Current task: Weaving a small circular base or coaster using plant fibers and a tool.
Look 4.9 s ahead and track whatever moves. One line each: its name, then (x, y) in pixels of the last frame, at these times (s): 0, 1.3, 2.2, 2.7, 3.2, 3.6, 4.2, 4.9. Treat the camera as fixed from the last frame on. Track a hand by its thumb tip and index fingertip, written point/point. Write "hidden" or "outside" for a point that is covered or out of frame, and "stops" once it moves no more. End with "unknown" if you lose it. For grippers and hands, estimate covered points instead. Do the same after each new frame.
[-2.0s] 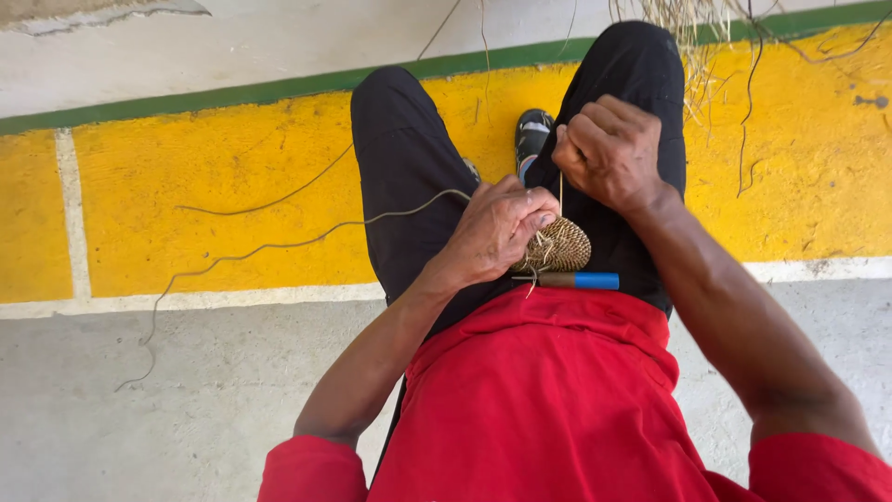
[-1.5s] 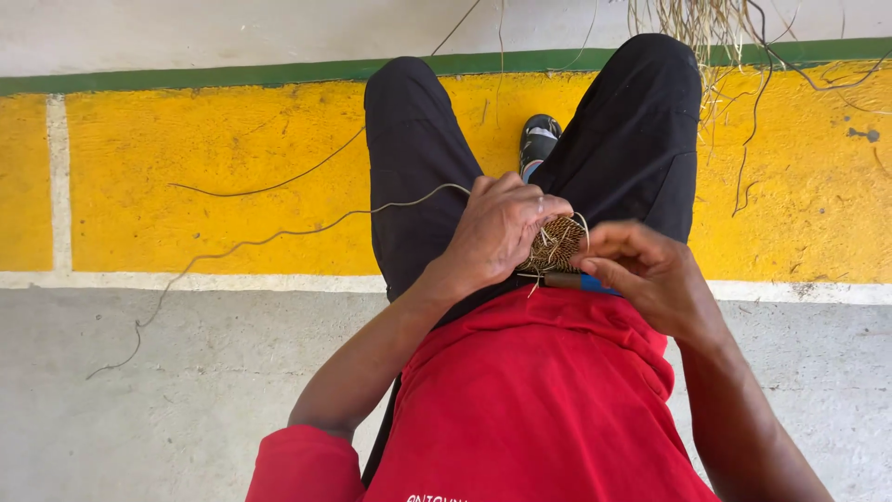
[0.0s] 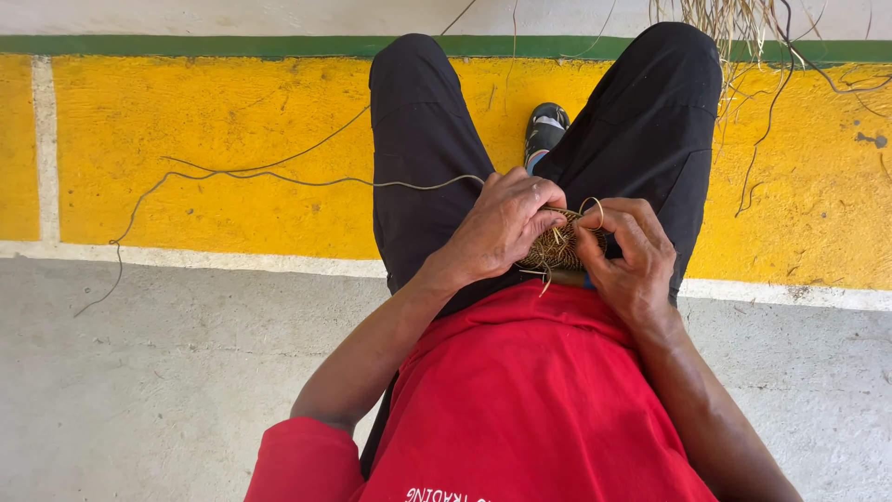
round woven fiber coaster: (555, 243) (571, 264) (564, 245) (566, 242) (566, 236) (563, 235) (563, 238) (558, 252)
left hand: (566, 223)/(560, 207) (558, 255)/(565, 248) (564, 213)/(568, 212) (556, 211)/(580, 201) (557, 199)/(576, 198) (565, 199)/(580, 190) (563, 203)/(579, 194) (565, 230)/(586, 204)
right hand: (578, 224)/(588, 218) (607, 211)/(601, 202) (610, 168)/(606, 184) (599, 229)/(600, 218) (612, 227)/(610, 215) (593, 220)/(600, 208) (586, 215)/(597, 206) (579, 235)/(588, 230)

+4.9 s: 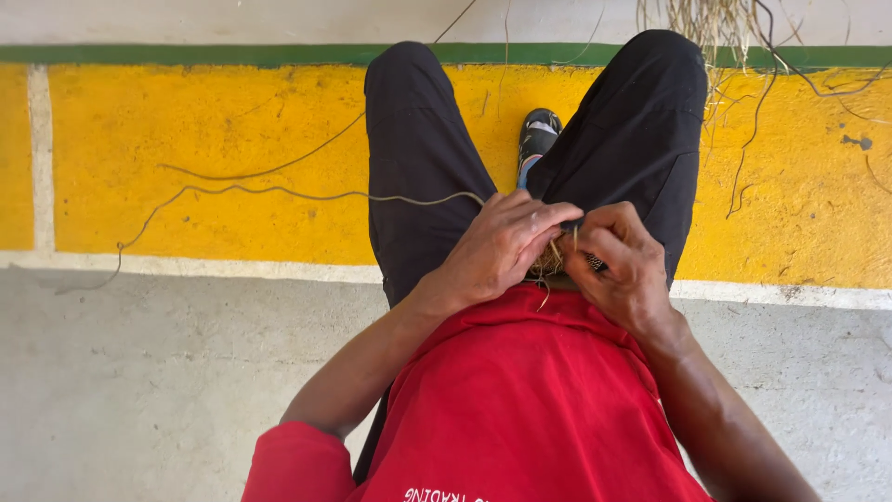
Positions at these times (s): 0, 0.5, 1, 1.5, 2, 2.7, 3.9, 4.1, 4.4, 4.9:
round woven fiber coaster: (552, 258) (560, 286) (571, 267) (578, 261) (565, 256) (561, 256) (576, 276) (574, 270) (571, 271) (573, 263)
left hand: (558, 236)/(578, 210) (555, 280)/(555, 268) (563, 255)/(567, 243) (568, 255)/(570, 242) (559, 232)/(576, 226) (560, 228)/(579, 215) (566, 267)/(569, 251) (562, 257)/(563, 247) (561, 258)/(556, 251) (563, 243)/(569, 233)
right hand: (572, 241)/(581, 236) (570, 282)/(568, 269) (583, 244)/(574, 234) (616, 203)/(610, 231) (594, 246)/(596, 230) (583, 248)/(596, 237) (615, 214)/(607, 216) (577, 237)/(571, 235) (565, 243)/(561, 249) (594, 231)/(593, 241)

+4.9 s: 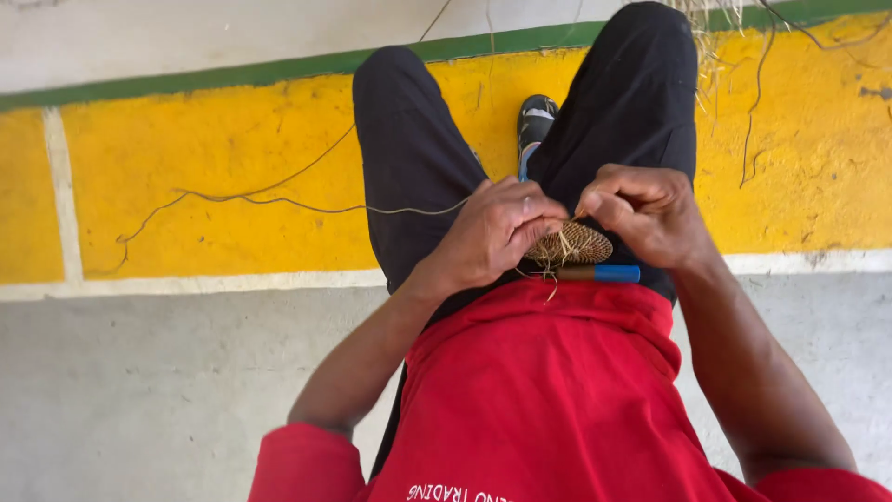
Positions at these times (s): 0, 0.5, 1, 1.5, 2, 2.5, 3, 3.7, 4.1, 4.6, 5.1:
round woven fiber coaster: (570, 245) (561, 238) (555, 235) (553, 239) (552, 228) (537, 232) (528, 228) (545, 226) (558, 231) (562, 233) (552, 224)
awl with blue and wooden handle: (592, 273) (592, 273) (592, 273) (592, 273) (592, 273) (613, 251) (585, 220) (571, 276) (583, 297) (585, 301) (570, 290)
left hand: (558, 226)/(564, 216) (548, 212)/(567, 202) (550, 201)/(570, 194) (547, 209)/(570, 199) (538, 189)/(546, 184) (510, 212)/(505, 213) (514, 223)/(506, 211) (536, 237)/(526, 229) (549, 248)/(540, 244) (550, 259)/(550, 251) (536, 230)/(532, 226)
right hand: (590, 211)/(590, 222) (585, 228)/(574, 213) (589, 217)/(593, 203) (577, 212)/(583, 203) (609, 250)/(612, 237) (598, 268)/(597, 248) (564, 235)/(579, 184) (575, 265)/(554, 246) (591, 277)/(560, 256) (590, 282)/(565, 258) (590, 285)/(559, 255)

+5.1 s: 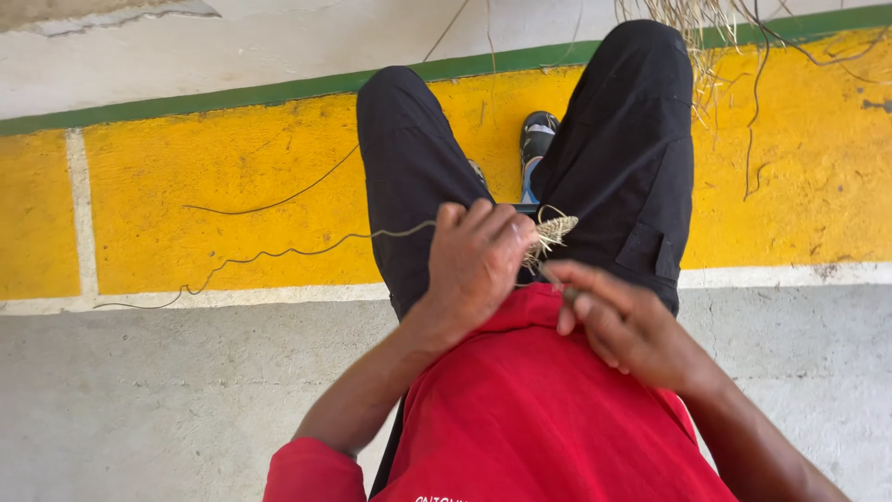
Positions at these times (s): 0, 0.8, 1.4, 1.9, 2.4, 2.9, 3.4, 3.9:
round woven fiber coaster: (551, 231) (517, 265) (528, 264) (555, 268) (555, 253) (552, 253) (556, 252) (560, 250)
awl with blue and wooden handle: (571, 297) (584, 281) stops
left hand: (534, 238)/(530, 234) (512, 282)/(493, 262) (540, 268)/(509, 252) (550, 262)/(548, 250) (538, 233)/(563, 223) (552, 234)/(570, 230) (552, 238)/(572, 224) (555, 239)/(573, 222)
right hand: (590, 292)/(558, 262) (557, 289)/(550, 269) (555, 273)/(552, 258) (569, 232)/(570, 238) (591, 224)/(583, 223) (574, 263)/(581, 249) (579, 254)/(581, 244) (577, 244)/(587, 236)

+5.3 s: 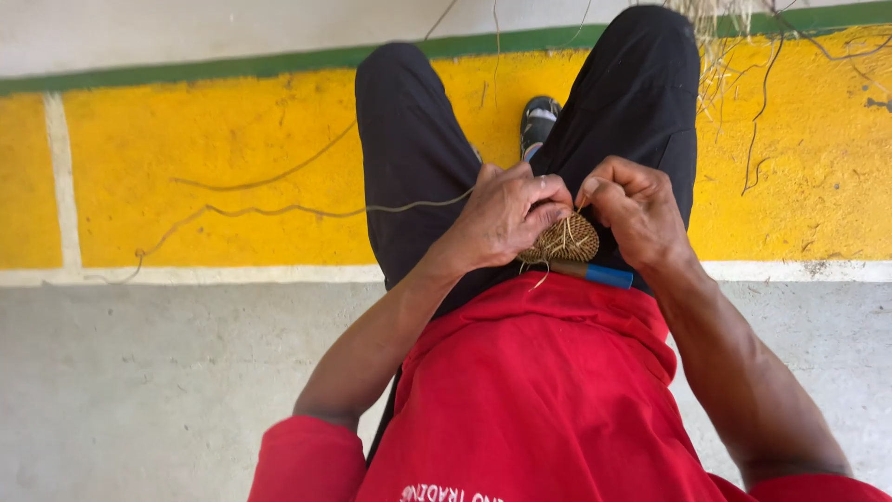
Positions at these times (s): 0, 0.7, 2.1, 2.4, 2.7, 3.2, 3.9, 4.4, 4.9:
left hand: (570, 214)/(567, 211) (561, 209)/(577, 210) (559, 214)/(581, 206) (560, 211)/(579, 205) (559, 208)/(576, 200) (549, 226)/(570, 227) (553, 217)/(550, 213) (553, 222)/(550, 220) (542, 206)/(561, 182)
right hand: (585, 192)/(582, 209) (580, 231)/(584, 217) (577, 236)/(580, 213) (580, 230)/(579, 217) (571, 224)/(577, 213) (575, 221)/(561, 209) (571, 218)/(562, 217) (563, 215)/(565, 222) (565, 222)/(559, 211)

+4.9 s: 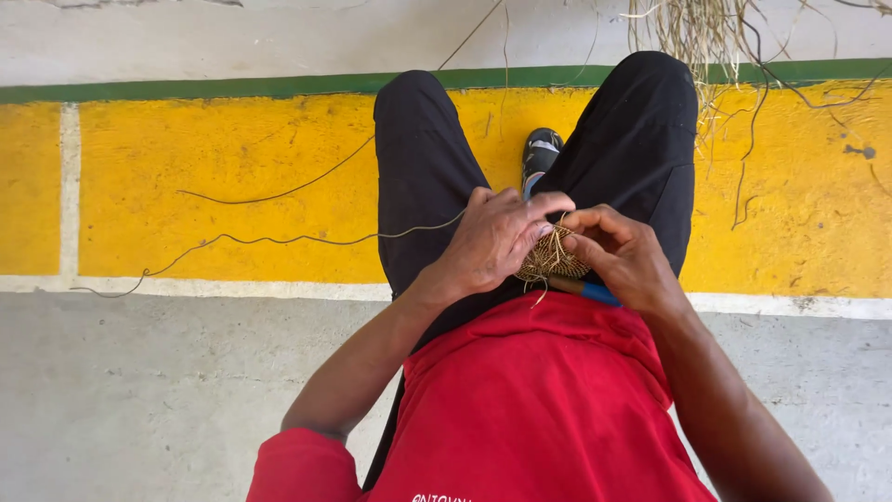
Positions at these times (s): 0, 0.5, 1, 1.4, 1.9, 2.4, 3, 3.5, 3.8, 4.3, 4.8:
round woven fiber coaster: (553, 255) (542, 255) (554, 264) (542, 251) (542, 248) (542, 254) (543, 255) (550, 258) (542, 260) (534, 254) (543, 250)
awl with blue and wooden handle: (581, 289) (581, 289) (581, 289) (568, 284) (602, 279) (600, 278) (599, 286) (600, 286) (589, 289) (584, 250) (576, 224)
left hand: (548, 226)/(567, 204) (539, 256)/(535, 225) (559, 243)/(570, 236) (540, 234)/(531, 222) (544, 231)/(531, 221) (543, 239)/(534, 230) (544, 245)/(533, 238) (548, 255)/(538, 247) (545, 250)/(536, 237) (540, 219)/(535, 220) (548, 223)/(546, 226)
right hand: (570, 243)/(563, 233) (565, 243)/(559, 227) (564, 245)/(560, 236) (569, 297)/(573, 273) (581, 291)/(585, 253) (579, 288)/(577, 247) (577, 295)/(575, 255) (574, 294)/(574, 255) (586, 305)/(588, 251) (657, 62)/(647, 66) outside

